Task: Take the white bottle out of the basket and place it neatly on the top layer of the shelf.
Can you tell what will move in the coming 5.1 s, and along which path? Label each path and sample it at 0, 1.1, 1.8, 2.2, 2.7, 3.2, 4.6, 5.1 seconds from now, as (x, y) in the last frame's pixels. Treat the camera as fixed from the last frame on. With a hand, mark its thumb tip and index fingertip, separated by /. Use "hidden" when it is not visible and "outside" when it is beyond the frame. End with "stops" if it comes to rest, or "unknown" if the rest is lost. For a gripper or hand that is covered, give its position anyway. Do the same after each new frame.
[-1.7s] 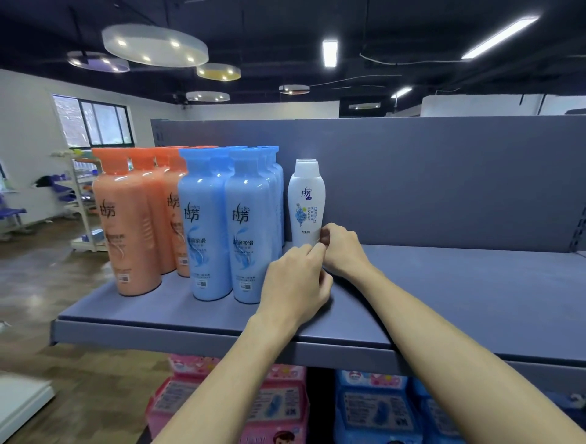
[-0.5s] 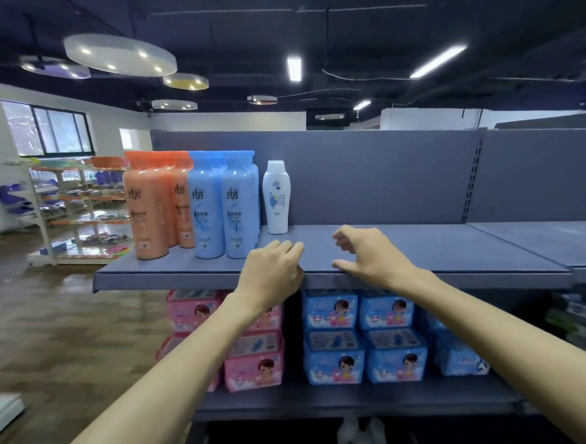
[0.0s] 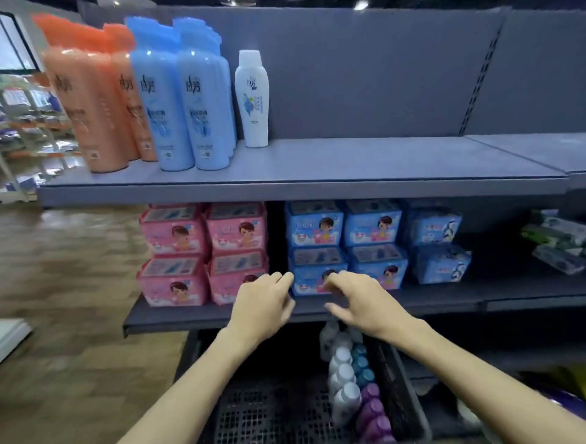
white shampoo bottle: (346, 404) (346, 404) (344, 400) (336, 394) (330, 358) (321, 297) (303, 113) (287, 112)
left hand: (286, 298)/(284, 292) (318, 400)/(315, 390) (318, 400)/(315, 395) (313, 395)/(310, 390) (309, 363)/(305, 356) (300, 304)/(298, 292) (277, 134)/(278, 123) (257, 160)/(252, 155)
right hand: (326, 305)/(328, 293) (352, 412)/(349, 388) (355, 415)/(348, 394) (344, 399)/(341, 383) (330, 365)/(331, 344) (318, 293)/(333, 283) (301, 105)/(312, 86) (288, 161)/(296, 142)

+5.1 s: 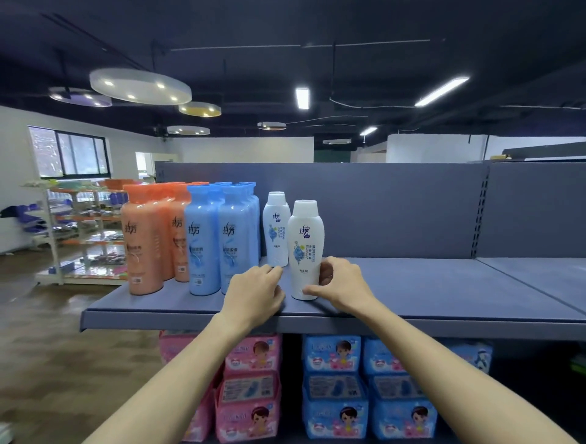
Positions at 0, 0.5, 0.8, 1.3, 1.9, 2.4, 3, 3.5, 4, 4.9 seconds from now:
white shampoo bottle: (305, 249) (286, 236) (278, 233) (275, 231) stops
left hand: (276, 291)/(272, 286) (279, 277)/(272, 278) (276, 276)/(270, 277) (276, 276)/(271, 277) (273, 277)/(266, 277) (293, 334)/(296, 326) outside outside outside outside
right hand: (304, 292)/(312, 273) (286, 277)/(294, 266) (280, 272)/(287, 262) (275, 268)/(286, 263) (290, 273)/(303, 256) (331, 328)/(334, 301) outside/(370, 434) outside outside outside

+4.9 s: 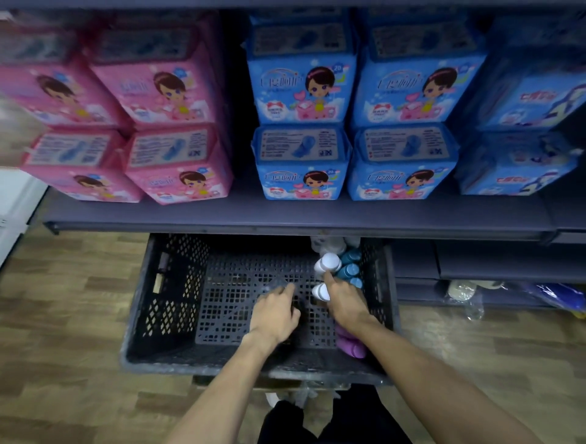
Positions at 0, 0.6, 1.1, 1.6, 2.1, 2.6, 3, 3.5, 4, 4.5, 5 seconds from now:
white shampoo bottle: (320, 292) (292, 299) (237, 268) outside hidden hidden outside outside outside outside outside
left hand: (296, 305)/(295, 285) (261, 313)/(258, 287) (206, 269)/(207, 231) outside unknown
right hand: (339, 297)/(326, 275) (297, 305)/(302, 283) (231, 261)/(242, 202) unknown

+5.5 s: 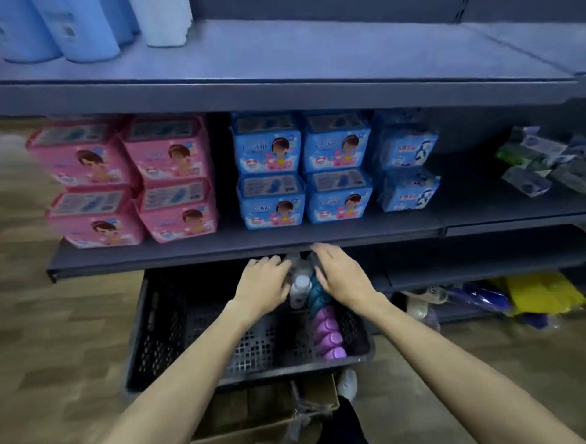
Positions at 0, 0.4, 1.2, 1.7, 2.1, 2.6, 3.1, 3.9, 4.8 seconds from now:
white shampoo bottle: (299, 291) (299, 291) (294, 294) (287, 301) (287, 289) (258, 254) (230, 205) outside outside
left hand: (284, 282)/(285, 268) (284, 306)/(284, 296) (292, 320)/(288, 306) (282, 323)/(278, 307) (272, 308)/(268, 292) (237, 286)/(239, 264) (214, 247)/(212, 232) (145, 23)/outside (113, 19)/outside
right hand: (319, 272)/(314, 250) (312, 295)/(309, 280) (311, 289)/(297, 275) (303, 299)/(293, 286) (293, 293)/(292, 278) (257, 261)/(266, 233) (221, 205)/(239, 169) outside (146, 47)/(170, 26)

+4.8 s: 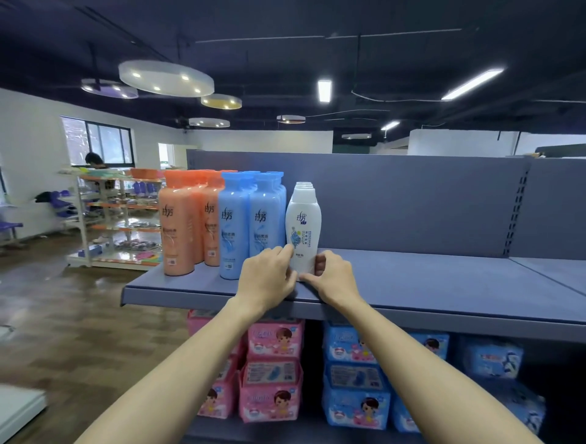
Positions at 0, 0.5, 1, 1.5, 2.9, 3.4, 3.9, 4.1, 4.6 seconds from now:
left hand: (291, 268)/(286, 259) (284, 267)/(281, 261) (283, 271)/(280, 264) (298, 320)/(300, 307) outside outside outside outside outside
right hand: (298, 277)/(312, 266) (299, 276)/(314, 268) (302, 276)/(315, 268) (325, 339)/(328, 312) outside outside outside outside outside

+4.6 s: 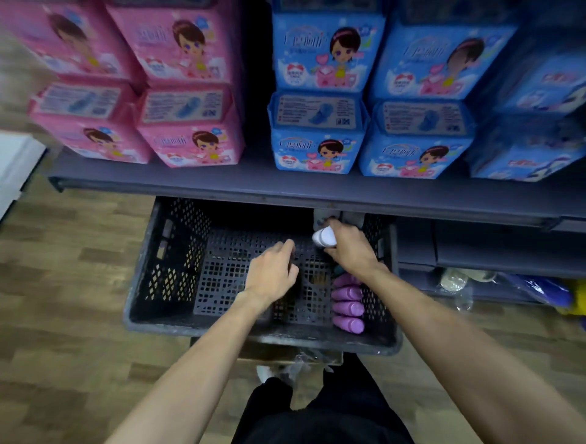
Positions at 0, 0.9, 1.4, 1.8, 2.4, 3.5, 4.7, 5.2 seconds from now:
white shampoo bottle: (324, 238) (303, 174) hidden hidden hidden outside hidden hidden
left hand: (294, 261)/(292, 248) (280, 191)/(270, 176) unknown
right hand: (329, 250)/(329, 231) (297, 180)/(336, 126) unknown

